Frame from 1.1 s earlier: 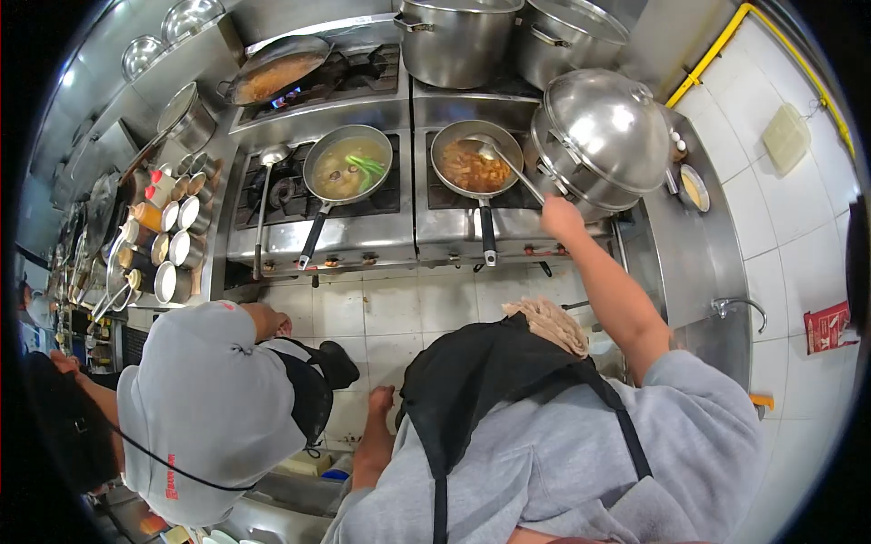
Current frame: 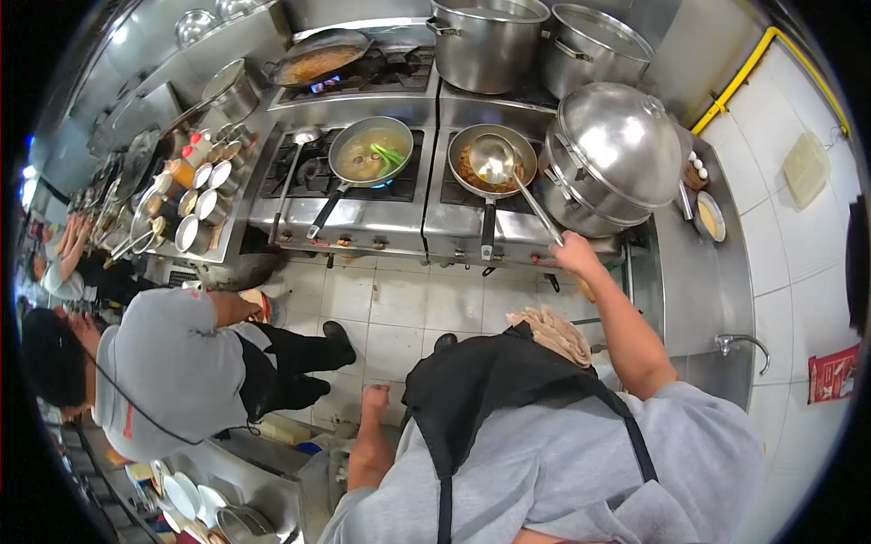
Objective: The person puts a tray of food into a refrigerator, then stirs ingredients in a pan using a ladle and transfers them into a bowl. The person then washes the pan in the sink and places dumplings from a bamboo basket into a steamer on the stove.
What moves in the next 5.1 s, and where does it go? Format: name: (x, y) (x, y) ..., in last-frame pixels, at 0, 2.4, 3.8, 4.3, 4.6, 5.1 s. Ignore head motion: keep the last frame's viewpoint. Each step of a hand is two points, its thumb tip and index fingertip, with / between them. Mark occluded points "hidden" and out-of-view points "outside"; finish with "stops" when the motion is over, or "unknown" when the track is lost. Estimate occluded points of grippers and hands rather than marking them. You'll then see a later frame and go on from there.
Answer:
metal ladle with wooden handle: (528, 197) (664, 252) (522, 197) (531, 176) (522, 184) (526, 185)
left hand: (388, 386)/(386, 389) (432, 421)/(429, 424) (402, 417)/(403, 422) (366, 370)/(369, 372) (384, 394)/(382, 395) (379, 374)/(381, 379)

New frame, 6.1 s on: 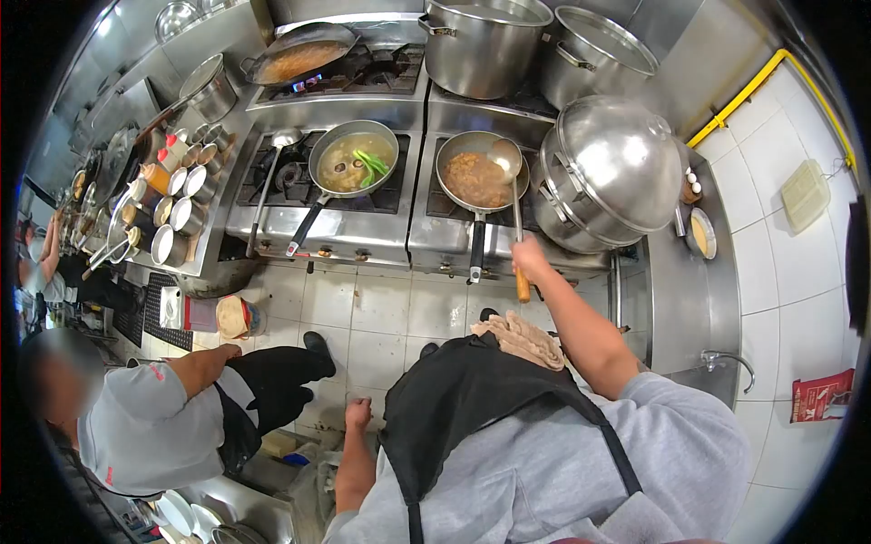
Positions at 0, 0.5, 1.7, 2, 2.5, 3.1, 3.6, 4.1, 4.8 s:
left hand: (369, 398)/(371, 403) (371, 407)/(369, 411) (361, 395)/(362, 399) (366, 401)/(365, 406) (366, 406)/(364, 406) (365, 413)/(365, 415) (372, 406)/(370, 411) (367, 408)/(368, 413) (378, 424)/(381, 426)
right hand: (512, 245)/(515, 245) (526, 262)/(532, 254) (523, 266)/(526, 258) (540, 265)/(544, 253) (559, 264)/(559, 251) (534, 242)/(540, 235) (535, 253)/(541, 237) (530, 258)/(538, 240) (539, 259)/(544, 242)

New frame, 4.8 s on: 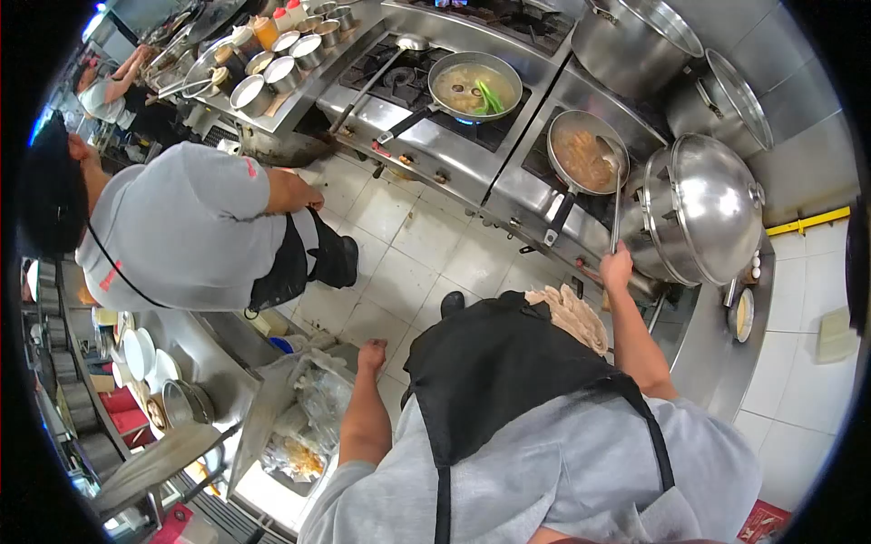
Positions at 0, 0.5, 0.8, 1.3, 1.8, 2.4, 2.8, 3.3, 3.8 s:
metal ladle with wooden handle: (618, 204) (615, 216) (523, 299) (378, 377) (363, 450) (337, 484) (354, 509) (346, 518) (371, 523)
white bowl: hidden hidden hidden hidden hidden hidden (224, 452) (224, 452) (243, 433)
left hand: (384, 342)/(384, 346) (412, 403)/(409, 408) (411, 444)/(410, 446) (367, 527)/(368, 522) (299, 533)/(308, 530) (259, 501)/(266, 501) (229, 461)/(233, 459) (220, 455)/(223, 451) (226, 436)/(226, 428)
right hand: (611, 254)/(620, 241) (610, 273)/(610, 267) (589, 347)/(583, 339) (447, 364)/(448, 355) (376, 448)/(375, 444) (364, 521)/(367, 517) outside outside outside

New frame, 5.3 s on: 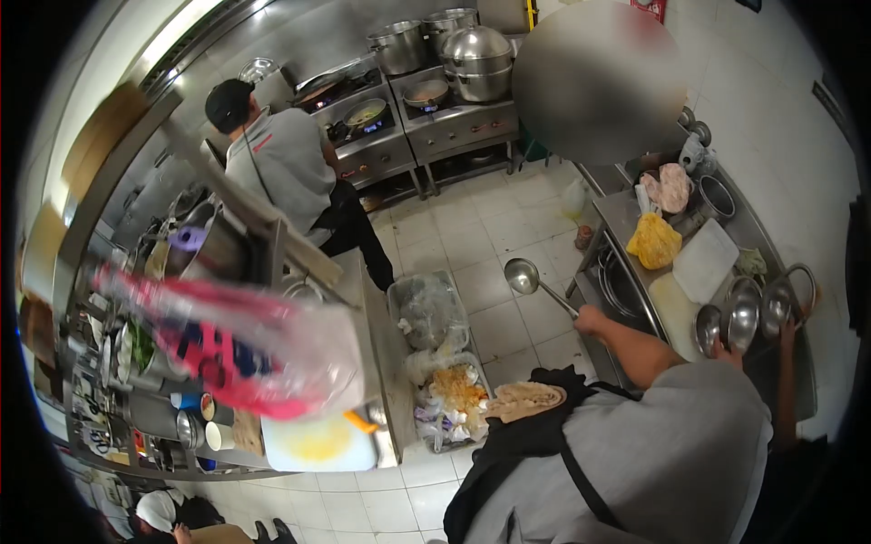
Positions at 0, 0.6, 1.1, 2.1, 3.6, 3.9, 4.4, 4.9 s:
metal ladle with wooden handle: (551, 292) (568, 239) (560, 161) (544, 116) (528, 144) (524, 154) stops
white bowl: hidden (458, 392) (453, 176) (562, 85) stops
left hand: (436, 530)/(425, 526) (441, 404)/(424, 397) (444, 191)/(435, 183) (513, 82)/(514, 86) (428, 146)/(432, 147) stops
right hand: (577, 323)/(583, 325) (595, 269)/(601, 272) (584, 189)/(589, 192) (558, 124)/(565, 130) (527, 148)/(531, 151) (526, 157)/(531, 162) stops

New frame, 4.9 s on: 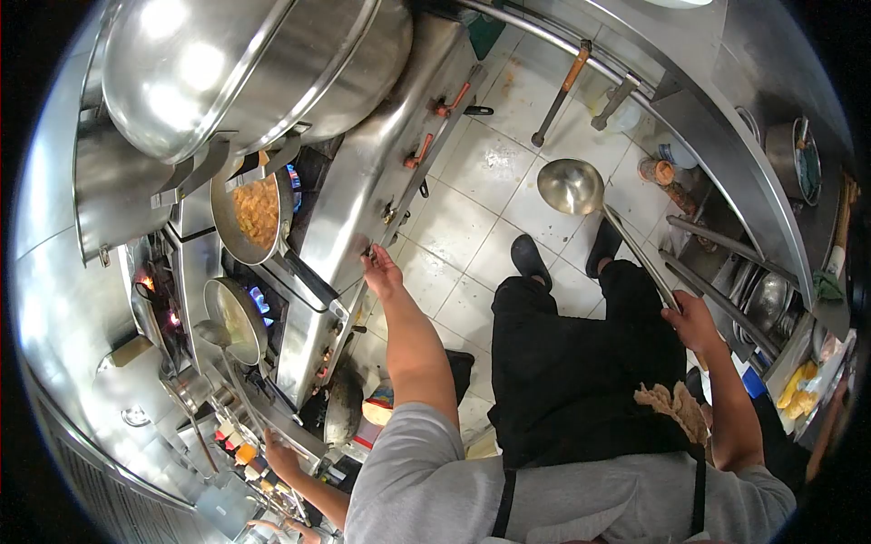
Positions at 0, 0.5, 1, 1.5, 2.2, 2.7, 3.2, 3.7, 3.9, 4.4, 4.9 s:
metal ladle with wooden handle: (629, 239) (635, 245) (633, 254) (748, 198) hidden hidden hidden hidden hidden hidden hidden
frying pan with black handle: (252, 208) (252, 208) (259, 238) (321, 355) hidden hidden hidden hidden hidden hidden hidden
left hand: (360, 257)/(367, 248) (315, 310)/(344, 283) (352, 325)/(356, 331) (456, 536)/(449, 532) (838, 362)/(821, 371) (790, 109)/(768, 105) (714, 12)/(693, 11) outside/(706, 1) unknown
right hand: (667, 314)/(671, 303) (675, 319)/(682, 311) (691, 353)/(699, 341) (782, 355)/(781, 330) unknown

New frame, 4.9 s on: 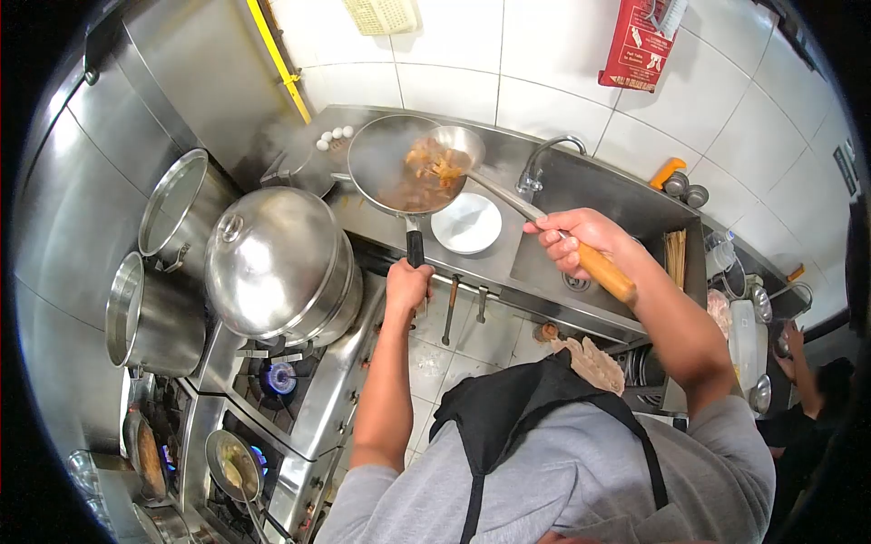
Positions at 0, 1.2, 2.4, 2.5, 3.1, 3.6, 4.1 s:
metal ladle with wooden handle: (513, 201) (529, 249) (501, 238) (496, 238) (502, 219) (542, 225) (532, 245)
frying pan with black handle: (407, 166) (392, 166) (428, 171) (429, 168) (425, 172) (396, 170) (388, 166)
left hand: (430, 268)/(427, 280) (416, 270)/(411, 276) (448, 274)/(445, 282) (449, 271)/(445, 279) (441, 279)/(435, 286) (422, 268)/(418, 276) (414, 267)/(410, 275)
right hand: (541, 222)/(533, 232) (569, 309)/(575, 300) (513, 272)/(521, 278) (504, 265)/(512, 272) (526, 242)/(519, 250) (574, 253)/(563, 257) (567, 299)/(572, 289)

